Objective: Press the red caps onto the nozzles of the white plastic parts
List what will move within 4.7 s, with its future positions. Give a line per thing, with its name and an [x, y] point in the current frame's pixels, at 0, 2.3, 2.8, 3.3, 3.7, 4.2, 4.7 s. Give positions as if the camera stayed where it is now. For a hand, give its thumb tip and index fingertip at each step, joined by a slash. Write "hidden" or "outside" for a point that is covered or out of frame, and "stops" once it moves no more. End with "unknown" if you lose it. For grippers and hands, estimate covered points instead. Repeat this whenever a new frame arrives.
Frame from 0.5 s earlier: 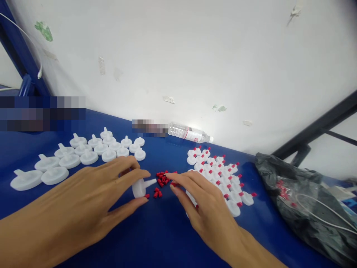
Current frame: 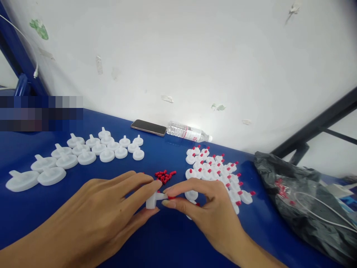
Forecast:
white plastic nozzle lid: [153, 199] hidden [162, 204] [159, 211] [167, 197] [177, 177] [180, 186]
small red cap: [169, 197] [178, 229] [178, 217] [178, 208] [182, 187] [185, 174] [187, 180]
right hand: [159, 198]/[160, 197] [156, 247]/[168, 193] [176, 193]/[180, 219] [176, 201]/[174, 223] [184, 189]/[184, 213] [186, 173]/[182, 179] [186, 177]/[186, 185]

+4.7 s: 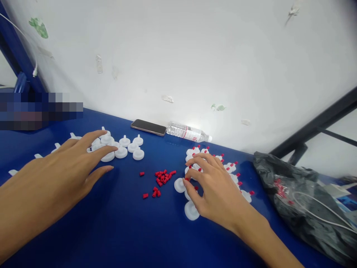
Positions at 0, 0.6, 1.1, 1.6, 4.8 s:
white plastic nozzle lid: [108, 156] [117, 173] [121, 183] [130, 182] [163, 190]
small red cap: [158, 194] [158, 194] [158, 194] hidden [177, 187]
left hand: [104, 156]/[115, 147] [116, 169]/[121, 167] [118, 183]/[124, 180] [128, 181]/[137, 171] unknown
right hand: [186, 176]/[186, 185] [181, 181]/[175, 175] [164, 197]/[157, 191] [161, 197]/[162, 199] [174, 187]/[165, 188]

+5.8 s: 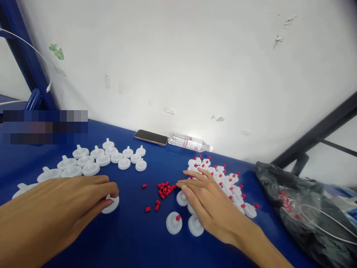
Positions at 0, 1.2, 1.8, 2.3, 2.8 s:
white plastic nozzle lid: [182, 198] [183, 207] [183, 207] hidden hidden
white plastic nozzle lid: [110, 203] [114, 204] [137, 204] [153, 217] [161, 212]
small red cap: hidden hidden hidden [172, 216] [181, 206]
left hand: [101, 190]/[112, 194] [99, 212]/[117, 197] [128, 211]/[144, 192] [144, 216]/[160, 203] [144, 217]/[165, 197]
right hand: [185, 187]/[177, 199] [188, 194]/[186, 203] [189, 185]/[182, 184] [162, 219]/[166, 219] [169, 207]/[176, 210]

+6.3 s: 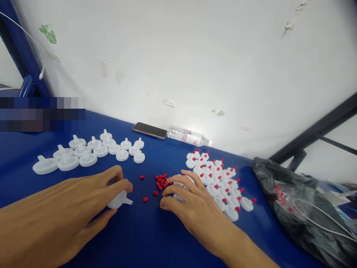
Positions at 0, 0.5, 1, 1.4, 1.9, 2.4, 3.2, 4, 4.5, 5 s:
white plastic nozzle lid: [118, 199] [119, 251] [130, 247] [131, 224] [141, 214] [144, 210] [153, 206] [159, 222] [170, 224] hidden
small red cap: hidden hidden hidden [163, 205] [161, 209] [162, 208] [170, 203] [174, 212] [176, 217] hidden
left hand: [101, 201]/[125, 190] [120, 204]/[136, 195] [132, 226]/[136, 222] [120, 222]/[140, 215] [130, 219]/[149, 203] [133, 212]/[151, 204] [145, 215]/[160, 195] [153, 236]/[163, 190] [107, 182]/[150, 165] unknown
right hand: [166, 197]/[161, 206] [159, 203]/[157, 205] [160, 203]/[157, 210] [160, 204]/[156, 203] [163, 206]/[157, 208] [162, 206]/[159, 208] [166, 203]/[167, 213] [174, 208]/[178, 229] [167, 204]/[181, 230] [157, 213]/[150, 203]

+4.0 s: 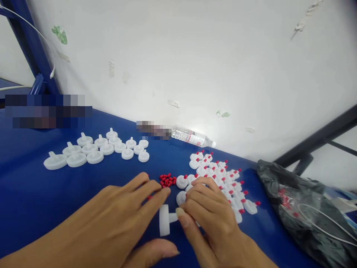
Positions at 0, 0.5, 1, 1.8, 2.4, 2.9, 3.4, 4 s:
white plastic nozzle lid: [166, 220] [176, 223] hidden hidden hidden [178, 215] stops
white plastic nozzle lid: [144, 156] [144, 156] [144, 156] [144, 156] [143, 159] [135, 172] [140, 170] [152, 205]
left hand: [158, 234]/[168, 189] [113, 179]/[155, 164] unknown
right hand: [180, 207]/[183, 228] [172, 203]/[185, 229] [162, 212]/[155, 202] [162, 215]/[151, 219] [164, 217]/[152, 222] [171, 207]/[154, 215] [175, 201]/[158, 207] [179, 204]/[158, 209]

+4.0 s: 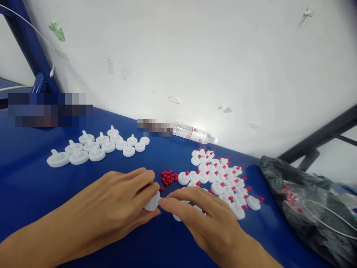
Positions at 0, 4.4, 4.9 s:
white plastic nozzle lid: [96, 155] [144, 193] [151, 204]
left hand: [152, 200]/[152, 197] [137, 194]/[153, 192] [150, 207]/[160, 199]

